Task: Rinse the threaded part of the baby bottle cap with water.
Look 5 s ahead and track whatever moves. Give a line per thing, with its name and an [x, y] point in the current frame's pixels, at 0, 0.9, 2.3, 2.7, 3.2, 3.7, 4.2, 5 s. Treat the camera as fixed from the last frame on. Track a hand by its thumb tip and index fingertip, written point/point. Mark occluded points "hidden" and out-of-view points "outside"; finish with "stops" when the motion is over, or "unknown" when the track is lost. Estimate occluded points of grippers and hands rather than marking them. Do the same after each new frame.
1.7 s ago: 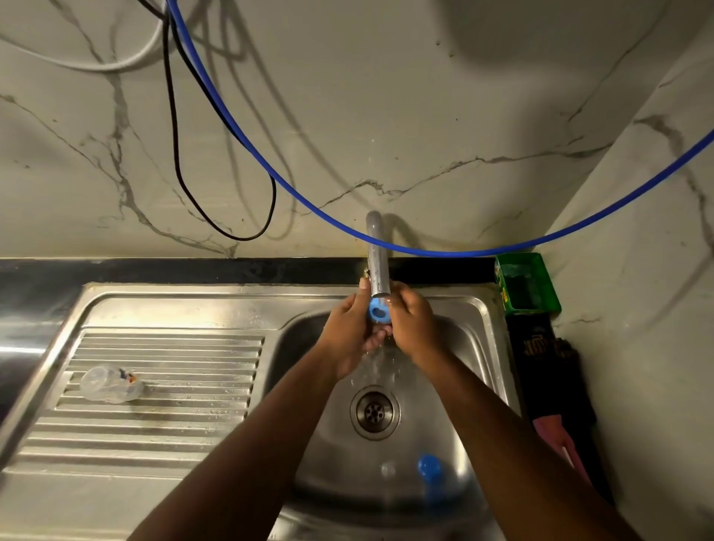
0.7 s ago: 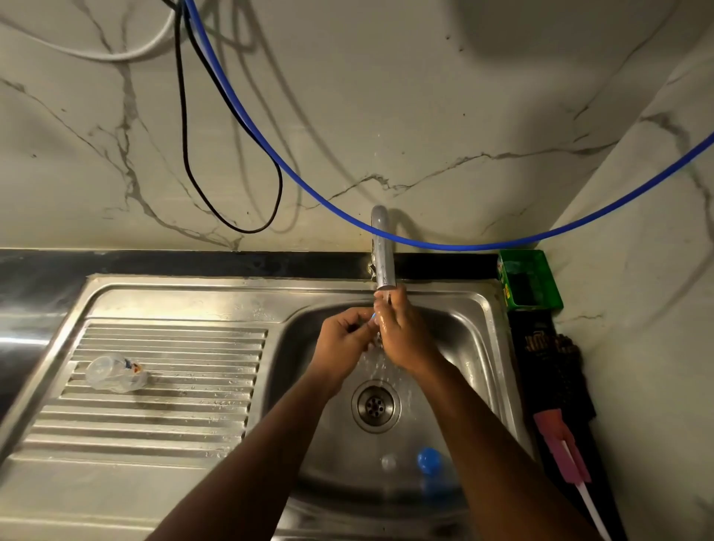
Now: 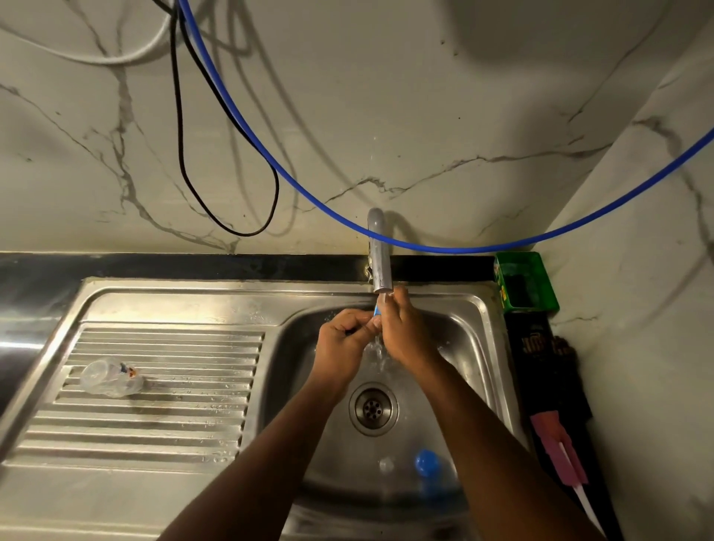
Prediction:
blue threaded bottle ring: [378, 312] [379, 311] [377, 307] [381, 309] [376, 317] [377, 306] [362, 313] [381, 305]
left hand: [377, 322]/[383, 320] [371, 324]/[380, 323] [373, 317]/[385, 316] [368, 317]/[382, 319] [370, 317]/[385, 322] [369, 313]/[380, 305] [349, 297]/[371, 313] [372, 294]/[390, 312]
right hand: [385, 292]/[383, 300] [386, 296]/[375, 319] [380, 288]/[369, 301] [385, 292]/[370, 316] [381, 291]/[374, 303] [391, 286]/[382, 288] [361, 330]/[355, 319] [383, 321]/[376, 305]

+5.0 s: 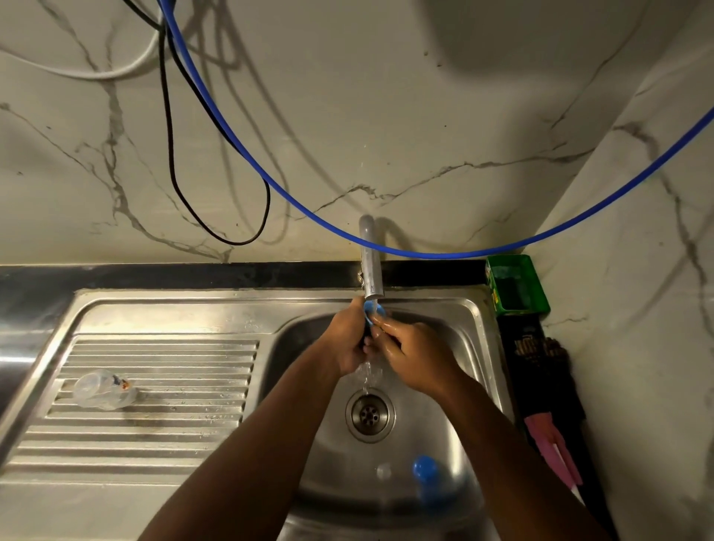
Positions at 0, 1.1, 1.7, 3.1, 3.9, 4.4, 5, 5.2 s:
blue threaded bottle ring: [374, 311] [373, 312] hidden [369, 319] [358, 315] [369, 331] [378, 319] [375, 326]
left hand: [365, 301]/[383, 318] [371, 324]/[379, 324] [363, 324]/[378, 325] [360, 317]/[378, 319] [353, 322]/[367, 323] [356, 324]/[371, 329] [368, 333]/[381, 337] [367, 332]/[379, 336]
right hand: [376, 327]/[369, 311] [380, 295]/[367, 316] [373, 298]/[369, 308] [379, 296]/[372, 302] [370, 302]/[366, 307] [381, 302]/[364, 316] [376, 313]/[376, 311] [380, 312]/[368, 323]

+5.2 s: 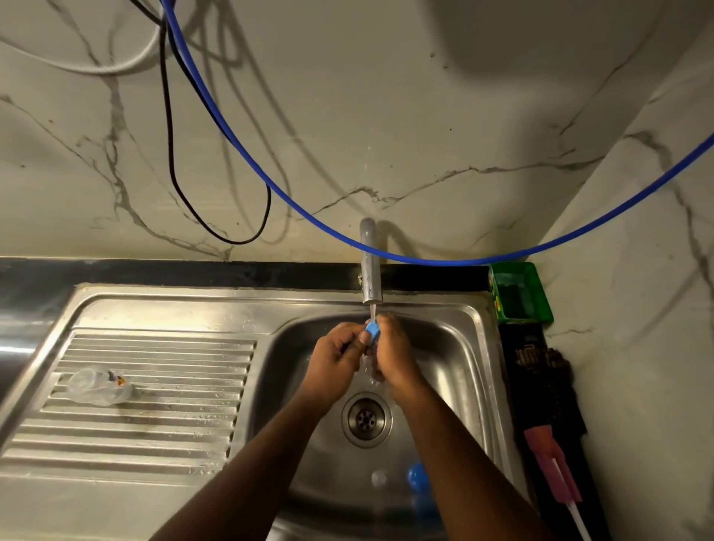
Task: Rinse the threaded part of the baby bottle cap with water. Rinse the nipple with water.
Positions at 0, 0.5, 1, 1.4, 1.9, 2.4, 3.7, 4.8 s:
blue threaded bottle ring: [373, 330] [369, 325] [370, 329] [382, 358] [370, 430] [322, 438] [146, 415] [146, 415]
clear silicone nipple: [378, 479] [378, 479] [378, 479] [378, 479] [378, 479] [378, 479] [378, 479] [343, 434]
left hand: [364, 337]/[376, 340] [351, 325]/[366, 313] [359, 284]/[376, 296] [357, 330]/[353, 312] [263, 478]/[244, 428] [209, 498]/[201, 448] [174, 509]/[180, 453] [321, 446]/[314, 434]
right hand: [379, 316]/[366, 326] [362, 335]/[372, 311] [359, 345]/[370, 318] [368, 367]/[391, 334] [359, 438]/[374, 426] [303, 449]/[317, 432] [149, 433]/[165, 419] [348, 435]/[347, 434]

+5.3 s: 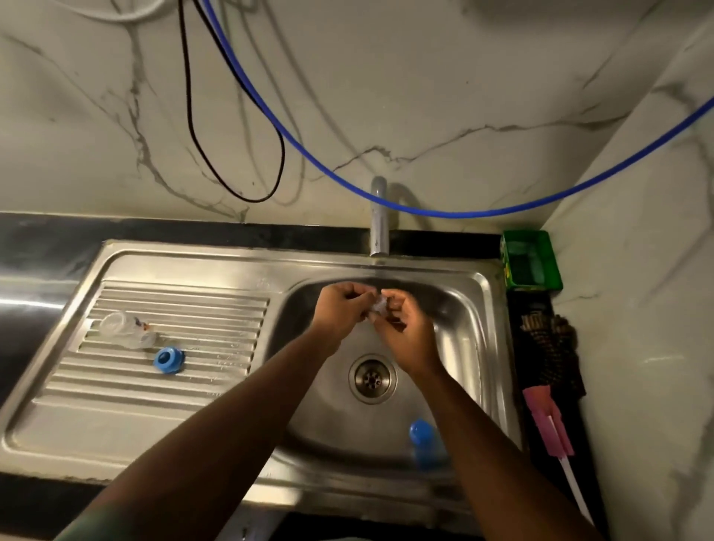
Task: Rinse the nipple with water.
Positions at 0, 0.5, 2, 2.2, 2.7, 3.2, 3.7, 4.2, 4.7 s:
clear silicone nipple: [378, 303] [381, 304] [374, 284] [378, 283] [372, 281] [373, 279] [358, 281] [371, 276] [371, 283]
left hand: [374, 297]/[377, 300] [384, 256]/[373, 252] [364, 270]/[374, 284] [374, 280]/[385, 284] [361, 283]/[373, 289] [362, 287]/[375, 285] [369, 292]/[382, 296] [362, 285]/[378, 297] [363, 290]/[371, 288]
right hand: [374, 316]/[382, 296] [373, 309]/[386, 305] [369, 290]/[371, 277] [394, 271]/[387, 273] [375, 287]/[371, 283] [371, 284]/[374, 291] [372, 284]/[377, 283] [361, 276]/[369, 271] [368, 283]/[368, 275]

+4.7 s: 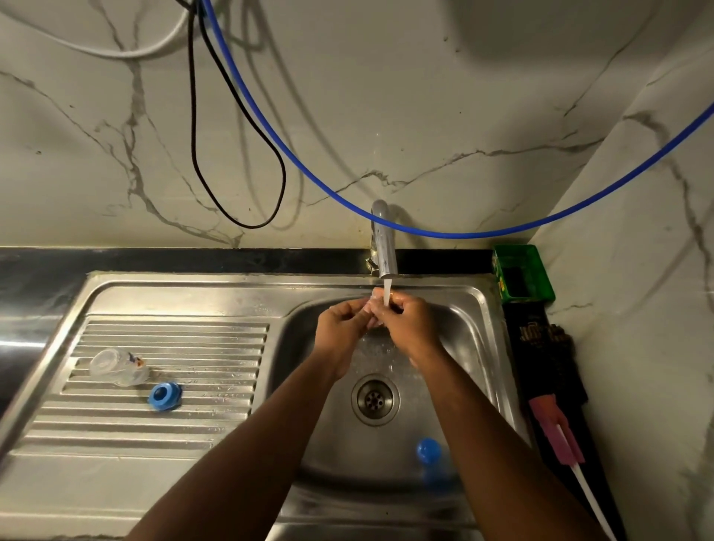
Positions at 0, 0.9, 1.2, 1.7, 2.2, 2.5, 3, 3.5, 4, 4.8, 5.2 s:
left hand: [369, 309]/[376, 306] [370, 310]/[384, 310] [378, 311]/[387, 304] [373, 318]/[385, 319] [372, 308]/[383, 309] [381, 309]/[383, 297] [374, 311]/[387, 311] [372, 305]/[391, 305] [376, 300]/[387, 311] [366, 303]/[377, 306] [376, 301]/[380, 311]
right hand: [374, 301]/[373, 293] [375, 309]/[386, 293] [388, 299]/[386, 297] [374, 304]/[377, 302] [380, 295]/[377, 307] [387, 293]/[390, 306] [372, 295]/[385, 297] [366, 304]/[367, 294] [382, 310]/[380, 302] [371, 301]/[369, 293] [384, 305]/[381, 292]

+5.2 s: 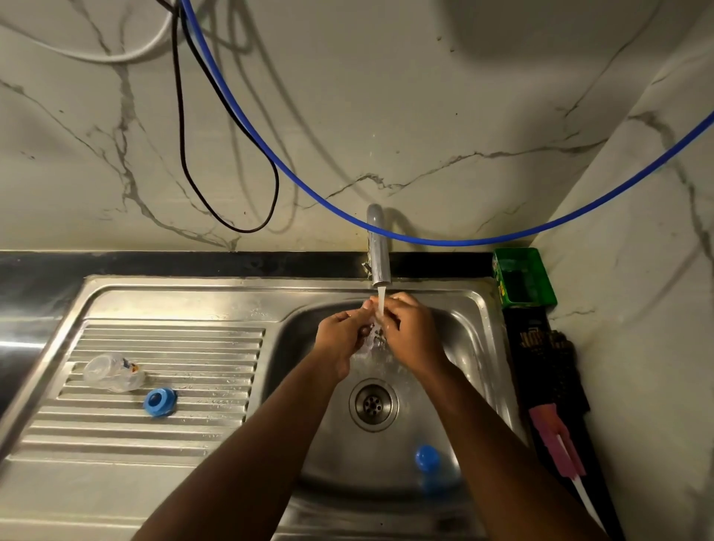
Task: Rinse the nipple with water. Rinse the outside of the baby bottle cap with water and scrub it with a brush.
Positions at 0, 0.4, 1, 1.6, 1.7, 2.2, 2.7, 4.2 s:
clear silicone nipple: [375, 307] [376, 307] [379, 315] [383, 311] [376, 314] [378, 353] [362, 400] [197, 407]
left hand: [371, 307]/[375, 318] [373, 313]/[386, 316] [369, 312]/[377, 306] [368, 276]/[362, 262] [369, 275]/[368, 260] [377, 301]/[368, 281] [284, 444]/[290, 412] [269, 478]/[285, 461]
right hand: [380, 311]/[377, 297] [381, 302]/[378, 298] [370, 321]/[376, 297] [372, 322]/[380, 309] [370, 321]/[377, 304] [377, 364]/[380, 348] [363, 403]/[364, 399] [321, 428]/[326, 421]

